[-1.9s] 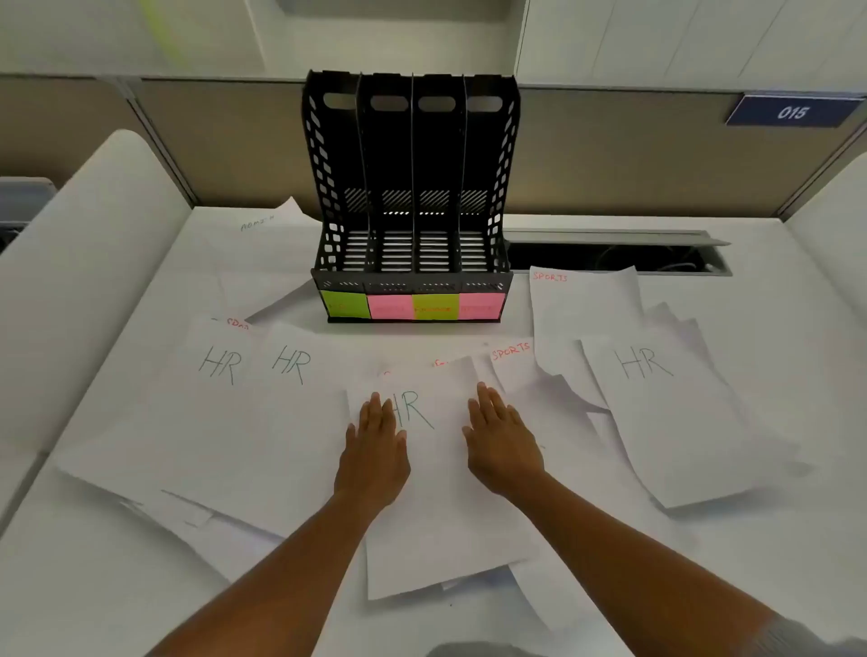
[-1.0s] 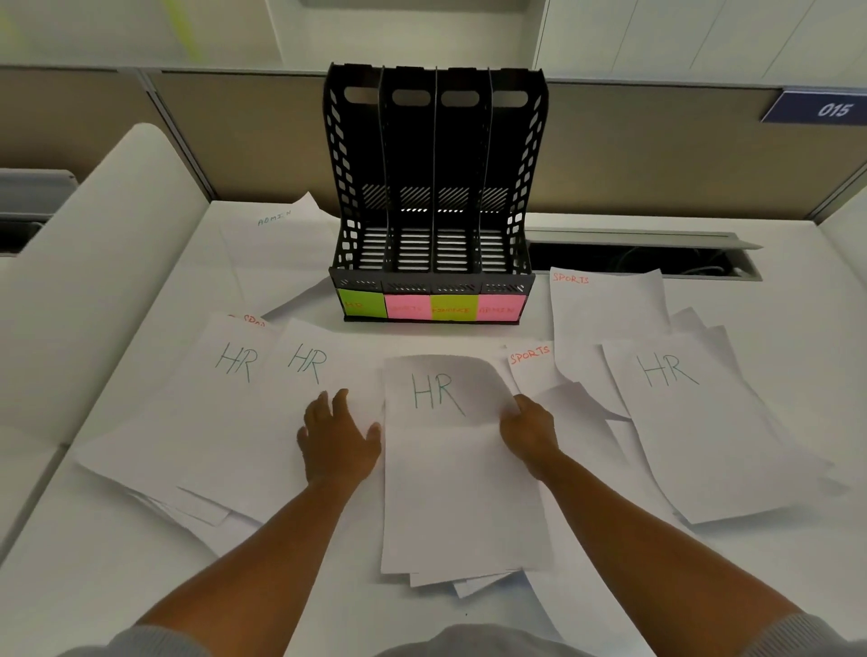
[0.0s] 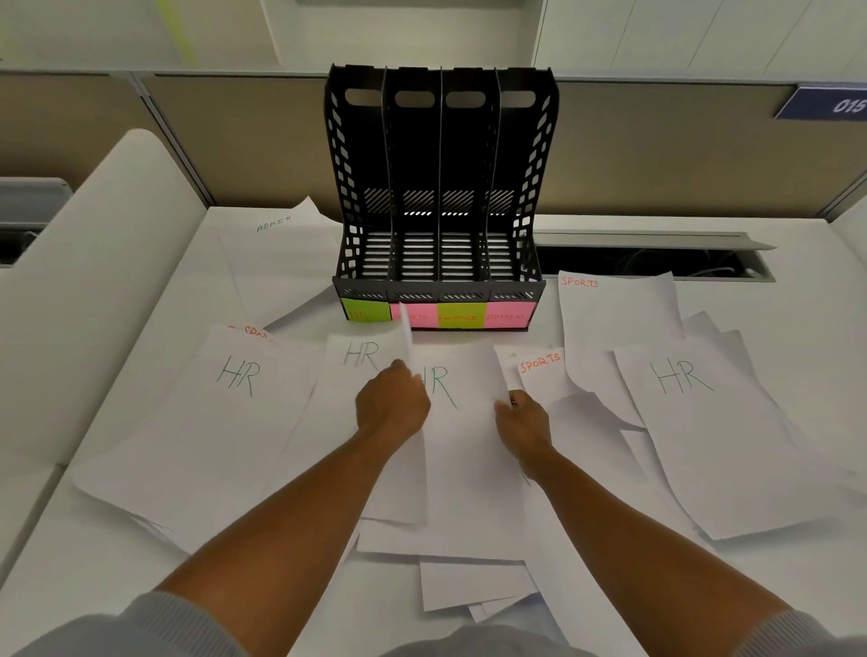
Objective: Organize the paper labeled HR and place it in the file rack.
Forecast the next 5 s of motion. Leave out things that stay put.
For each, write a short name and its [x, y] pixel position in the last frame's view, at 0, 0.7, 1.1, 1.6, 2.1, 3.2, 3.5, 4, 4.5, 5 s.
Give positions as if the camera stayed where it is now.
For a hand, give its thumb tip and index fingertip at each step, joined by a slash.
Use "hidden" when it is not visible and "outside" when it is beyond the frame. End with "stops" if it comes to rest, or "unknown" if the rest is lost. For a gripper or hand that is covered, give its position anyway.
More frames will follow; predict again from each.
white sheet labeled HR: [368, 423] [429, 451] [418, 437] [410, 431] [364, 351] hidden hidden hidden hidden hidden
white sheet labeled HR: [203, 431] [203, 431] [201, 428] [200, 430] [403, 456] [396, 437] [397, 437] [390, 429] hidden hidden
white sheet labeled HR: [596, 458] [596, 458] [596, 458] [596, 458] [596, 458] [596, 458] [573, 532] [509, 472] [439, 465] [461, 458]
left hand: [415, 371]/[400, 377] [383, 383]/[382, 374] [307, 405]/[271, 383] [317, 404]/[295, 391] [434, 383]/[437, 378] [367, 374]/[353, 383] [362, 374]/[343, 390] [371, 372]/[367, 377] [417, 368]/[412, 382] [440, 393]/[424, 397]
right hand: [503, 405]/[497, 407] [466, 407]/[478, 398] [474, 401]/[475, 391] [470, 400]/[468, 387] [455, 379]/[452, 382] [492, 430]/[484, 413] [523, 427]/[506, 414] [485, 352]/[484, 349] [464, 350]/[462, 353] [580, 385]/[602, 362]

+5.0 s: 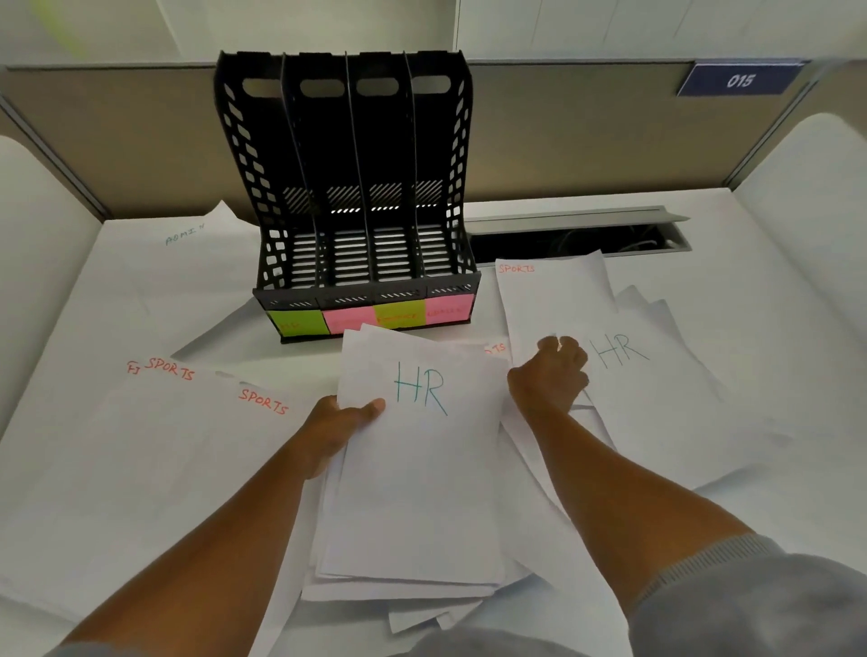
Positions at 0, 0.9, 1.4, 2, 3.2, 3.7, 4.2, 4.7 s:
white sheet labeled HR: [417, 461] [449, 458] [426, 436] hidden hidden hidden hidden hidden
white sheet labeled HR: [657, 396] [667, 396] [525, 400] [436, 417] [411, 302] [410, 301] [413, 293] [419, 270]
left hand: [384, 399]/[371, 405] [418, 397]/[402, 395] [393, 373]/[393, 376] [400, 381]/[392, 376] [384, 291]/[363, 281] [371, 265]/[361, 260] [314, 218]/[331, 218] [377, 260]/[349, 238]
right hand: [525, 372]/[543, 346] [607, 413]/[612, 405] [470, 362]/[481, 376] [447, 367]/[455, 366] [457, 295]/[474, 285] [458, 294]/[472, 282] [451, 303]/[467, 289] [467, 282]/[481, 272]

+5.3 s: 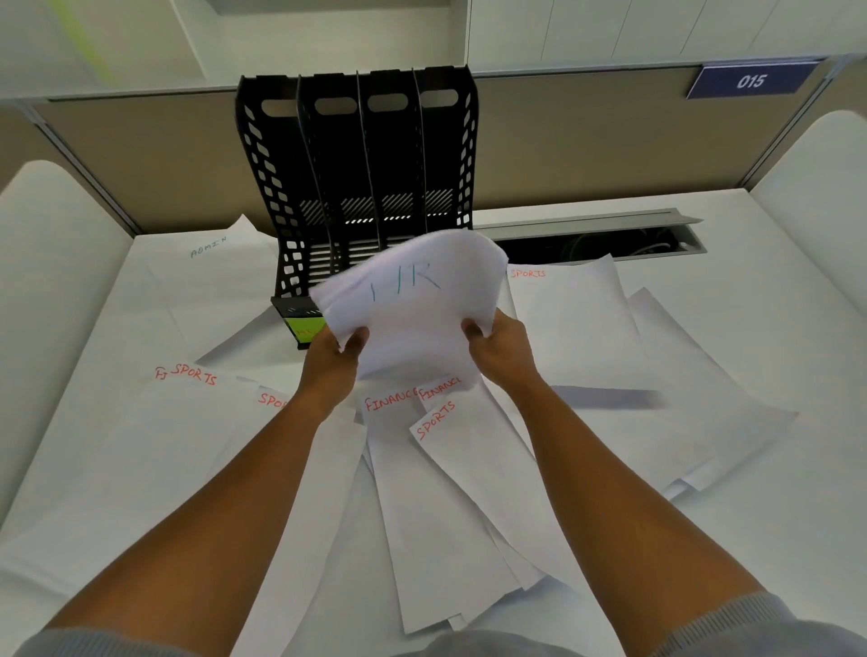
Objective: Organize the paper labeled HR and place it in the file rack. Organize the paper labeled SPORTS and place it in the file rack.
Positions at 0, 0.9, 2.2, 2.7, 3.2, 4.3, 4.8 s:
white sheet labeled HR: [413, 305] [330, 187] [281, 211] [284, 222] stops
white sheet labeled SPORTS: [312, 515] [312, 515] [279, 508] [244, 499] [274, 473] [253, 463] [308, 483]
white sheet labeled SPORTS: [135, 471] [135, 471] [135, 471] [135, 471] [145, 494] [143, 498] [323, 581]
left hand: [363, 326]/[358, 313] [305, 372]/[289, 356] [279, 412]/[274, 385] [209, 398]/[208, 382] [192, 422]/[144, 405] [153, 410]/[173, 423] [272, 472]/[262, 460]
right hand: [464, 321]/[464, 313] [389, 235]/[378, 241] [258, 260]/[279, 242] [271, 400]/[307, 387] [317, 403]/[319, 394] [311, 390]/[319, 381] [359, 395]/[387, 405]

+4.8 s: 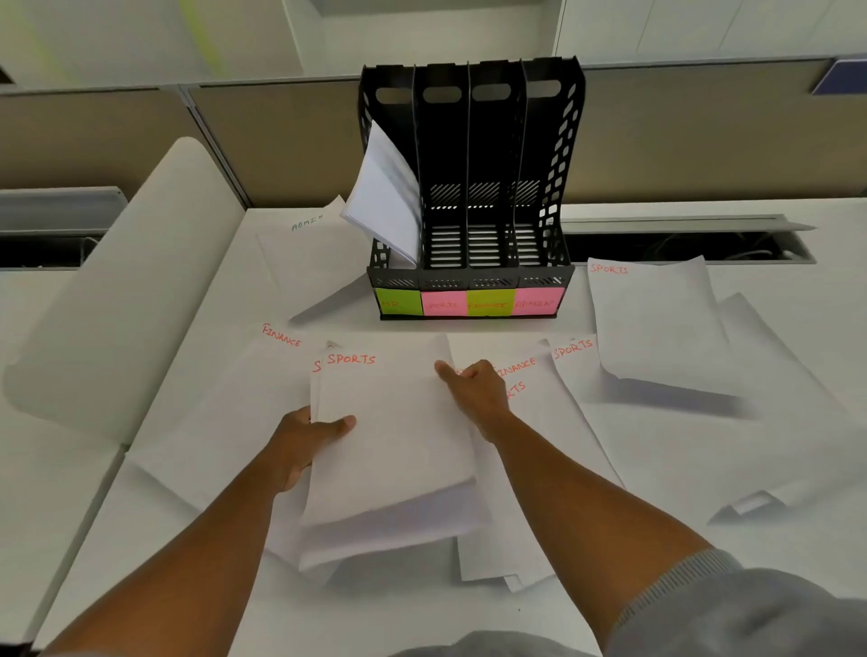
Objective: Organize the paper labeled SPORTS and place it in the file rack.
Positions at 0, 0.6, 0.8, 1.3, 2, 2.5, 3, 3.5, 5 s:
white sheet labeled SPORTS: [390, 433] [407, 467] [423, 468] [461, 502] hidden hidden hidden hidden hidden
white sheet labeled SPORTS: [555, 433] [565, 467] [552, 480] [457, 405] [482, 463] [451, 475] [441, 469] hidden hidden
white sheet labeled SPORTS: [657, 440] [657, 440] [657, 440] [657, 440] [675, 440] [671, 447] [523, 461] [471, 451] [462, 505]
white sheet labeled SPORTS: [660, 325] [660, 325] [660, 325] [660, 325] [660, 325] [660, 325] [660, 325] [660, 325] [478, 388]
left hand: [357, 421]/[346, 412] [365, 431]/[355, 418] [378, 432]/[369, 416] [405, 397]/[408, 397] [437, 423]/[425, 417] [404, 434]/[393, 429] [418, 423]/[408, 417] [431, 400]/[415, 392] [403, 394]/[404, 399]
right hand: [439, 363]/[463, 377] [506, 414]/[516, 398] [503, 376]/[505, 379] [444, 374]/[427, 374] [567, 407]/[587, 389] [590, 415]/[599, 402] [496, 379]/[504, 397] [438, 401]/[444, 407] [444, 455]/[446, 444]

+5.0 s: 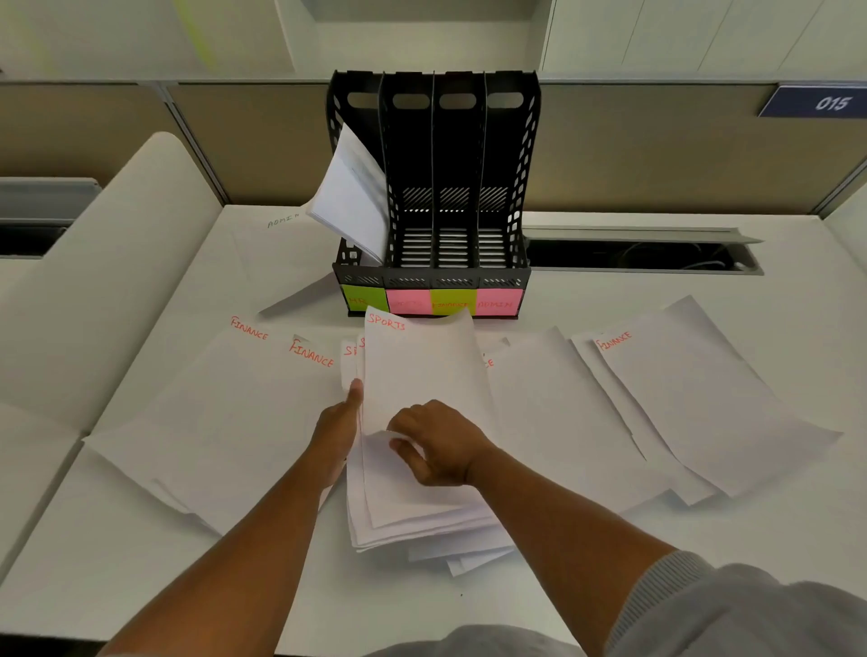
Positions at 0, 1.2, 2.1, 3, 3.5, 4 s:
white sheet labeled SPORTS: [427, 379] [414, 394] [393, 369] [366, 322] [378, 318] [389, 317]
left hand: [359, 385]/[362, 391] [324, 391]/[322, 397] [356, 350]/[339, 365] [349, 309]/[330, 293] [367, 337]/[360, 332] [372, 348]/[364, 346]
right hand: [393, 444]/[397, 434] [449, 380]/[461, 368] [431, 363]/[434, 341] [425, 324]/[419, 310] [436, 340]/[431, 322] [443, 341]/[438, 329]

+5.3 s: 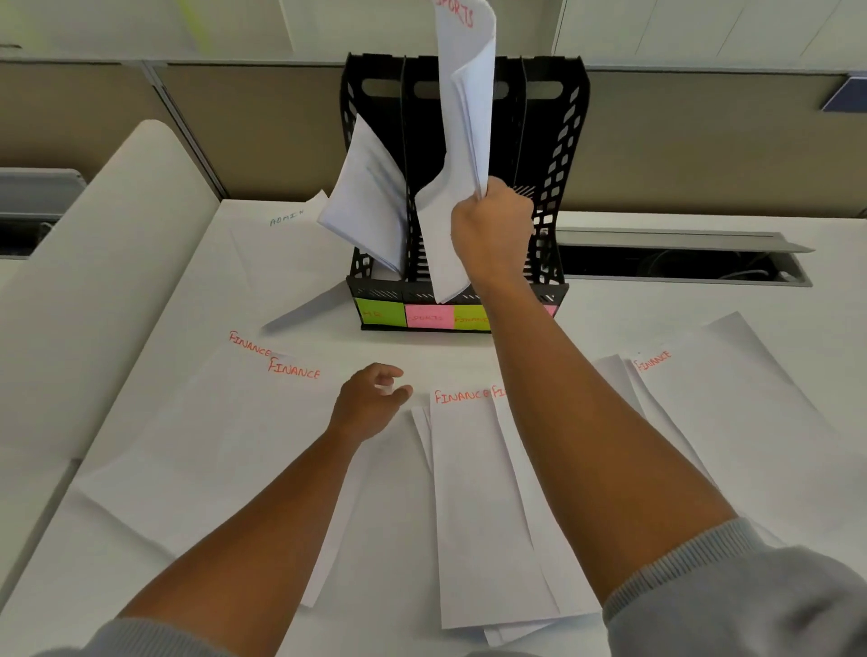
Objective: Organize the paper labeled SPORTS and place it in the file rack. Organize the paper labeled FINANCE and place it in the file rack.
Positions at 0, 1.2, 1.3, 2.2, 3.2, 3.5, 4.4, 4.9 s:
white sheet labeled SPORTS: [458, 156] [414, 209] stops
white sheet labeled FINANCE: [264, 467] [296, 473] [294, 474] [314, 490] [330, 467] [381, 435] [382, 435] [359, 466]
white sheet labeled FINANCE: [173, 440] [181, 443] [185, 447] [238, 459] [251, 443] [318, 410] [303, 422] [297, 384]
blank white sheet: hidden hidden hidden [252, 600] [252, 600] [270, 525] [238, 561] [238, 561]
left hand: [408, 384]/[399, 372] [289, 374]/[257, 365] [275, 379]/[231, 373] [252, 412]/[206, 424] [273, 420]/[280, 418] [265, 422]/[262, 421] [272, 387]/[254, 390] [325, 416]/[316, 410]
right hand: [481, 210]/[472, 214] [377, 312]/[394, 307] [373, 346]/[390, 348] [400, 442]/[404, 438] [389, 420]/[407, 404] [449, 379]/[444, 370] [445, 401]/[441, 392] [453, 392]/[464, 398]

